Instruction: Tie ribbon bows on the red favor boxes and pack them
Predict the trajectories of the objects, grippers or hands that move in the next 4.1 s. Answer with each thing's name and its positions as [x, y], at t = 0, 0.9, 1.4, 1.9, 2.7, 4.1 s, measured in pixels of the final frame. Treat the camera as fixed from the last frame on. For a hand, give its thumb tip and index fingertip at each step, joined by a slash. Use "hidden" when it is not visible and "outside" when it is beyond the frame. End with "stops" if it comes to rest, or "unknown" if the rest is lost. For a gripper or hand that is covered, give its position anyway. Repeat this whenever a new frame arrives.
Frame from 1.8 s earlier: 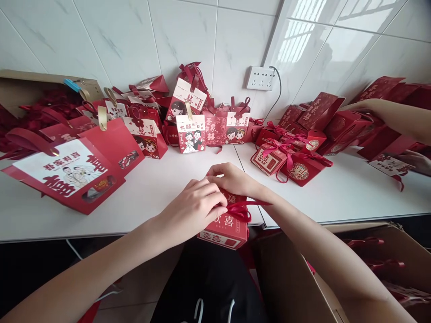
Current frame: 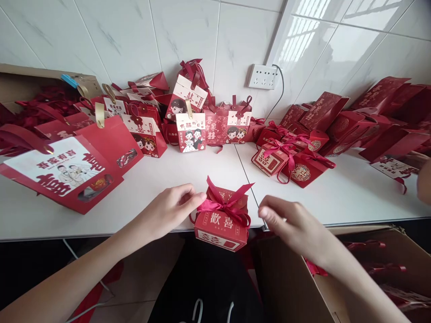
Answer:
red favor box with ribbon bow and cord handle: [223, 218] [224, 223] [227, 223] [230, 222] [232, 220] [225, 199]
left hand: [207, 196]/[190, 210] [211, 206]/[197, 219] [215, 202]/[201, 215] [217, 201]/[204, 215] [218, 205]/[203, 219] [201, 186]/[191, 167]
right hand: [254, 206]/[268, 221] [250, 213]/[263, 233] [249, 220]/[248, 216] [247, 218]/[257, 220] [255, 214]/[257, 209] [256, 224]/[244, 218]

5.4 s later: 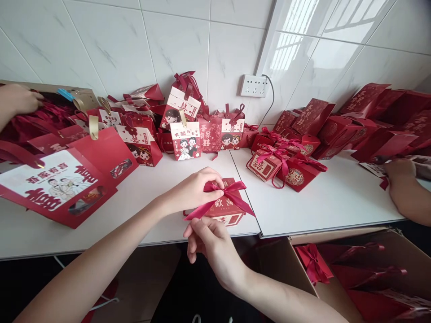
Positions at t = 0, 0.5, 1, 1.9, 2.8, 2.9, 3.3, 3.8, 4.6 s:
left hand: [224, 190]/[223, 192] [224, 193]/[223, 193] [224, 194]/[222, 195] [225, 195]/[221, 195] [214, 179]/[208, 185] [216, 181]/[208, 189] [211, 186]/[201, 200] [208, 189]/[200, 203] [208, 188]/[196, 203]
right hand: [194, 214]/[186, 239] [204, 213]/[191, 238] [206, 224]/[191, 252] [242, 196]/[254, 212] [236, 167]/[248, 188] [226, 170]/[244, 190] [233, 184]/[242, 197] [238, 185]/[243, 199] [239, 186]/[246, 200]

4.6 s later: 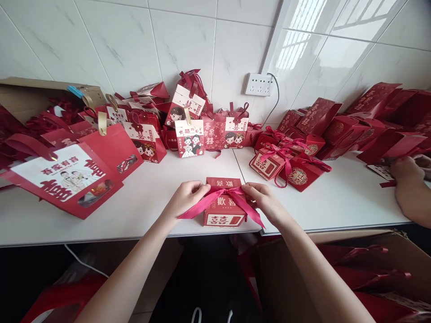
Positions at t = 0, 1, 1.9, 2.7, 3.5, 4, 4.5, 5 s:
red favor box with ribbon bow and cord handle: [225, 202] [223, 199] [225, 202] [225, 202] [227, 202] [230, 203] [250, 215] [299, 248]
left hand: [211, 184]/[199, 198] [208, 184]/[215, 186] [212, 198]/[206, 181] [186, 200]/[182, 209] [209, 199]/[200, 201] [193, 191]/[192, 197] [236, 229]/[238, 232] [305, 297]/outside
right hand: [241, 183]/[248, 197] [227, 213]/[221, 209] [260, 209]/[260, 220] [261, 217]/[260, 219] [230, 222]/[242, 180] [234, 227]/[247, 182] [251, 241]/[286, 197] unknown

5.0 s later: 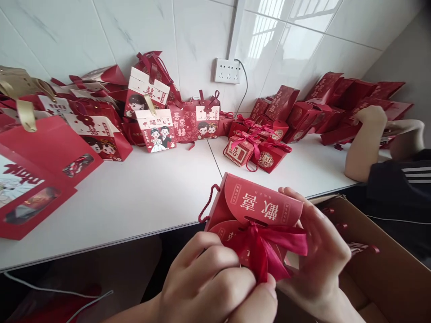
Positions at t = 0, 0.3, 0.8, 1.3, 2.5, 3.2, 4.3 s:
red favor box with ribbon bow and cord handle: [255, 224] [281, 234] [377, 238] outside [385, 295] [396, 320] outside
left hand: [254, 267]/[272, 293] [264, 254]/[280, 266] [293, 237]/[301, 235] [286, 242]/[283, 250] [310, 224]/[309, 220] [378, 302]/[378, 290] [317, 288]/[310, 290]

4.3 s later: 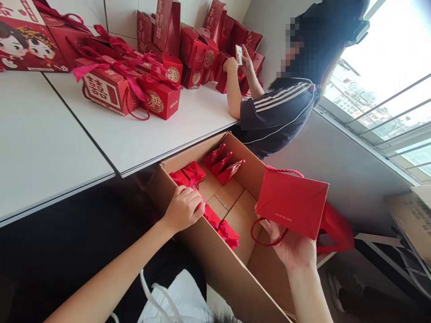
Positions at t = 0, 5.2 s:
right hand: [307, 208]/[284, 197] outside

